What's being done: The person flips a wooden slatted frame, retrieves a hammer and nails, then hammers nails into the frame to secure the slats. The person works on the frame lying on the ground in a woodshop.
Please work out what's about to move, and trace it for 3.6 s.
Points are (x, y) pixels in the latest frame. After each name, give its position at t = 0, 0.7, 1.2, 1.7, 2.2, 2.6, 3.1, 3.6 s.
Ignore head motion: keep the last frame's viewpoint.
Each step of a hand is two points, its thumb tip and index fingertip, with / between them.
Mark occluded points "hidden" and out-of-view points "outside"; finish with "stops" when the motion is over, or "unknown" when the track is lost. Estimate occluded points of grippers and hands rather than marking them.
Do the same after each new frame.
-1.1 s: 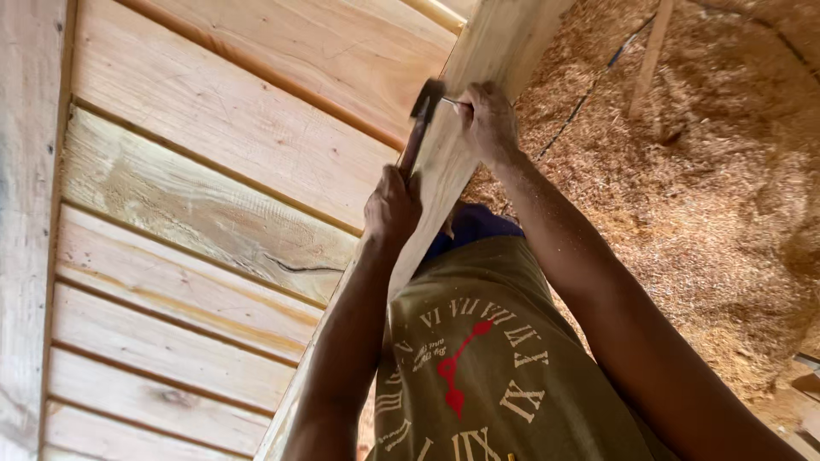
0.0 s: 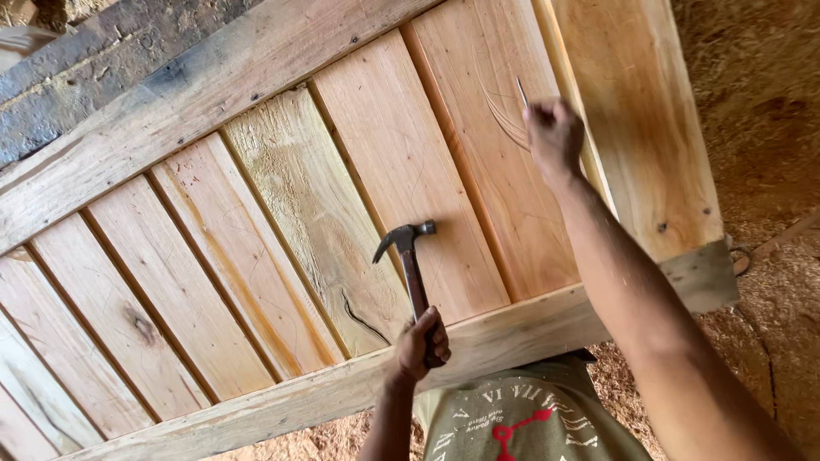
claw hammer: (413, 275) (362, 52) (437, 24) (433, 25) (380, 10) (389, 112) (391, 102) (393, 56)
long steel nail: (523, 93) (475, 5) (472, 7) (468, 5) (464, 1) stops
left hand: (429, 307)/(433, 322) (402, 134)/(396, 142) (440, 60)/(420, 76) (435, 63)/(415, 76) (410, 74)/(396, 93) (404, 163)/(391, 178) (403, 158)/(394, 166) (408, 116)/(396, 135)
right hand: (525, 112)/(530, 114) (481, 11)/(487, 16) (481, 13)/(485, 18) (481, 7)/(487, 12) outside/(468, 7) (474, 6)/(471, 18) outside (473, 5)/outside

